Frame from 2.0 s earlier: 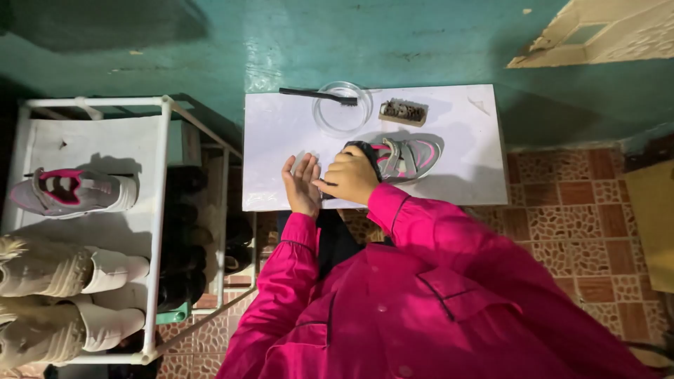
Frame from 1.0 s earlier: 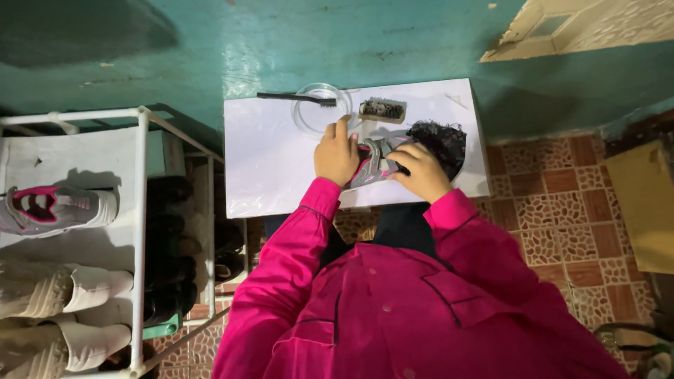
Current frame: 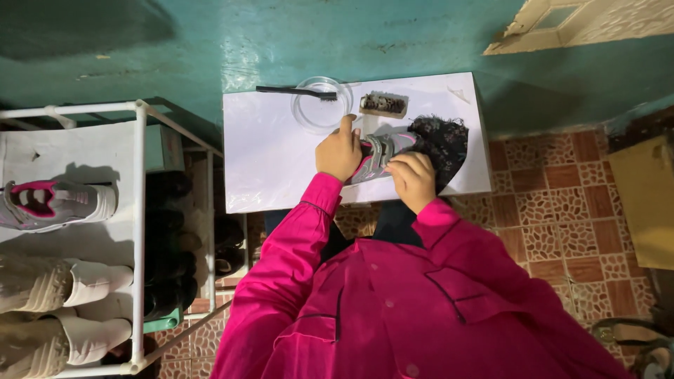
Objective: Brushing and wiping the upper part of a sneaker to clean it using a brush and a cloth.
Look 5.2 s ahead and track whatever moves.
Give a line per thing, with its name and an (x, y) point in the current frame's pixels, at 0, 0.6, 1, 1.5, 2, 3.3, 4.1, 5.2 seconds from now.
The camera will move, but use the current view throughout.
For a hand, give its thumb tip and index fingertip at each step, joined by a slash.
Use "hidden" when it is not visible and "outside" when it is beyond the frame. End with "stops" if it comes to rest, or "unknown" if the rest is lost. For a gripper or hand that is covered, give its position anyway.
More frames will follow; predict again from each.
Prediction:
gray and pink sneaker: (377, 157) (377, 155) (381, 156) (407, 146) (359, 170) (386, 157) (364, 151) (381, 142)
black floral cloth: (440, 148) (432, 148) (445, 132) (361, 166) (376, 140) (478, 151) (420, 126) (323, 158)
left hand: (357, 133)/(355, 121) (357, 132)/(355, 120) (355, 132)/(354, 120) (337, 127)/(324, 97) (345, 122)/(329, 95) (375, 168)/(374, 140) (317, 145)/(306, 128) (320, 163)/(305, 140)
right hand: (387, 164)/(388, 166) (416, 142)/(434, 121) (470, 111)/(466, 112) (359, 130)/(364, 145) (398, 111)/(397, 123) (425, 115)/(421, 111) (440, 104)/(431, 103) (322, 170)/(324, 160)

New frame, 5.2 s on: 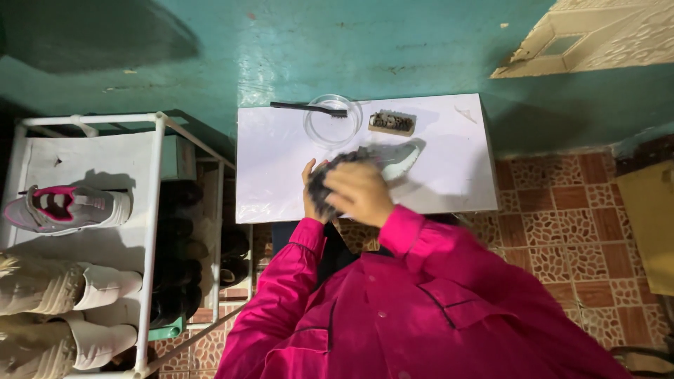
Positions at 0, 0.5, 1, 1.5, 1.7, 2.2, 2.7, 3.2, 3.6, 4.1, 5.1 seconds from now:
gray and pink sneaker: (388, 163) (377, 163) (347, 180) (369, 173) (365, 176) (378, 176) (383, 176) (393, 180) (390, 188) (397, 178) (375, 181)
black floral cloth: (332, 179) (336, 187) (374, 157) (423, 125) (387, 148) (433, 128) (414, 131) (459, 141) (392, 164) (464, 145) (465, 165)
left hand: (327, 181)/(313, 159) (321, 176)/(311, 158) (322, 178)/(313, 159) (323, 179)/(318, 161) (324, 178)/(321, 161) (345, 187)/(330, 162) (358, 180)/(346, 161) (379, 190)/(377, 182) (390, 189)/(387, 179) (394, 191)/(391, 178) (428, 207)/(429, 190)
right hand: (330, 189)/(332, 179) (330, 192)/(345, 202) (371, 163)/(372, 158) (438, 123)/(433, 121) (396, 141)/(396, 143) (445, 120)/(440, 120) (427, 123)/(422, 125) (483, 132)/(470, 135) (400, 156)/(401, 160) (459, 146)/(452, 133) (418, 142)/(410, 137)

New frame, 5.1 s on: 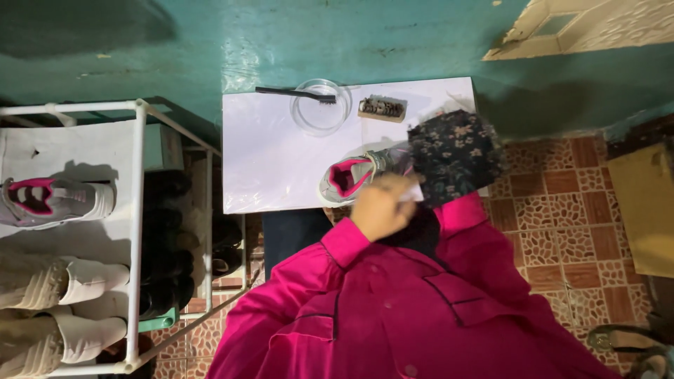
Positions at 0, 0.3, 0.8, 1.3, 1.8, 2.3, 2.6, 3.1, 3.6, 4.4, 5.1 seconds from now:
gray and pink sneaker: (363, 174) (384, 170) (370, 179) (358, 161) (339, 180) (354, 174) (388, 163) (361, 172) (365, 172) (335, 166) (368, 168)
black floral cloth: (455, 156) (465, 145) (396, 164) (412, 145) (362, 170) (377, 132) (334, 164) (426, 128) (463, 129) (397, 151) (356, 173)
left hand: (417, 200)/(418, 183) (381, 180)/(362, 142) (372, 159)/(383, 149) (361, 182)/(365, 175) (331, 203)/(319, 175) (347, 198)/(306, 154) (344, 202)/(295, 159) (346, 201)/(303, 157) (345, 202)/(303, 158) (391, 186)/(374, 162) (319, 176)/(309, 155)
right hand: (408, 133)/(400, 127) (399, 136)/(400, 129) (397, 148)/(407, 139) (430, 127)/(422, 126) (364, 159)/(366, 151) (388, 126)/(385, 121) (324, 175)/(318, 150) (455, 106)/(427, 89) (492, 110)/(467, 94) (419, 134)/(414, 129) (375, 160)/(379, 138)

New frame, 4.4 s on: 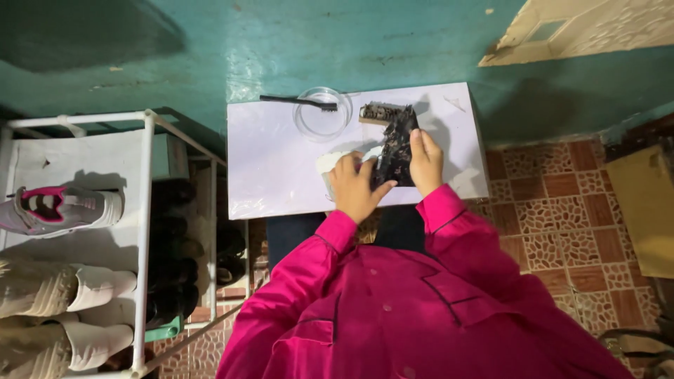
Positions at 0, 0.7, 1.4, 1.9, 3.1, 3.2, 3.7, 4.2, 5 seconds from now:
gray and pink sneaker: (337, 165) (369, 167) (396, 168) (368, 173) (374, 167) (374, 166) (380, 166) (372, 170) (394, 173)
black floral cloth: (396, 151) (357, 172) (352, 169) (265, 152) (329, 162) (309, 161) (334, 164) (301, 162) (348, 161)
left hand: (392, 183)/(374, 161) (322, 176)/(311, 155) (388, 151)/(379, 148) (247, 142)/(251, 125) (310, 137)/(316, 135) (286, 139)/(295, 134) (335, 146)/(338, 155) (295, 147)/(302, 146) (398, 144)/(387, 145)
right hand: (417, 133)/(412, 129) (375, 159)/(378, 138) (432, 145)/(431, 138) (431, 148)/(430, 141) (430, 155)/(431, 142) (416, 163)/(428, 142) (410, 168)/(429, 142) (405, 168)/(425, 146) (404, 170)/(420, 151)

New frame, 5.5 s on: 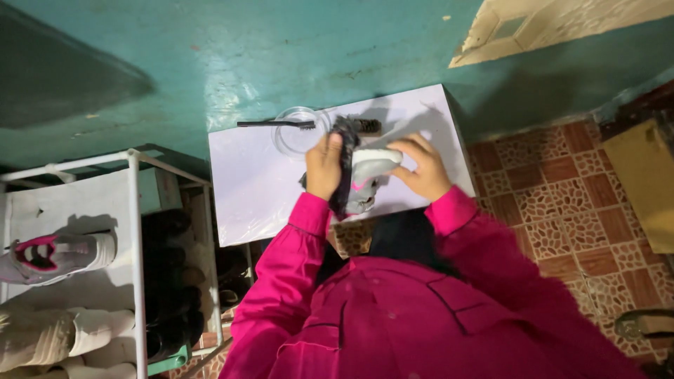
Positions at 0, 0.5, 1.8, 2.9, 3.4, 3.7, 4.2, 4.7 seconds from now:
gray and pink sneaker: (365, 177) (345, 198) (332, 196) (349, 192) (348, 192) (351, 192) (355, 192) (374, 206)
black floral cloth: (342, 163) (326, 164) (301, 159) (312, 184) (316, 169) (325, 164) (329, 168) (356, 179)
left hand: (334, 136)/(338, 140) (336, 156)/(332, 159) (297, 145)/(294, 164) (332, 174)/(317, 159) (314, 163)/(309, 176) (328, 161)/(319, 169) (335, 158)/(326, 170) (382, 181)/(361, 165)
right hand: (383, 170)/(390, 148) (340, 181)/(349, 145) (348, 221)/(347, 166) (371, 201)/(363, 161) (388, 166)/(383, 149) (389, 165)/(383, 149) (390, 165)/(384, 149) (394, 166)/(389, 147)

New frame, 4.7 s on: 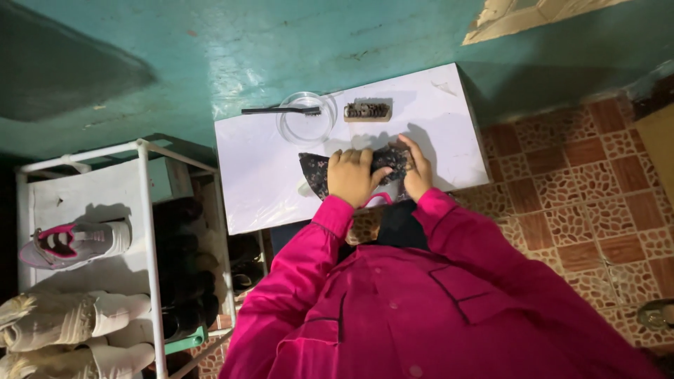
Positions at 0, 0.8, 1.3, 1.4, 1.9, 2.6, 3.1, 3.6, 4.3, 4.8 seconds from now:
gray and pink sneaker: (379, 196) (383, 196) (339, 199) stops
black floral cloth: (358, 168) (372, 164) (353, 172) (353, 172) (372, 166) (377, 165) (374, 158) (378, 166) (372, 166) (362, 163)
left hand: (388, 168)/(367, 152) (399, 164)/(385, 133) (346, 141)/(334, 119) (310, 136)/(301, 118) (309, 146)/(296, 126) (321, 134)/(305, 119) (323, 137)/(309, 120) (322, 138)/(308, 121) (318, 133)/(304, 119) (290, 139)/(288, 126)
right hand: (402, 151)/(397, 132) (411, 145)/(408, 129) (419, 117)/(425, 100) (383, 125)/(385, 105) (332, 175)/(332, 161) (359, 150)/(359, 137) (371, 141)/(383, 147) (372, 147)/(376, 157) (339, 178)/(339, 153) (345, 147)/(355, 152)

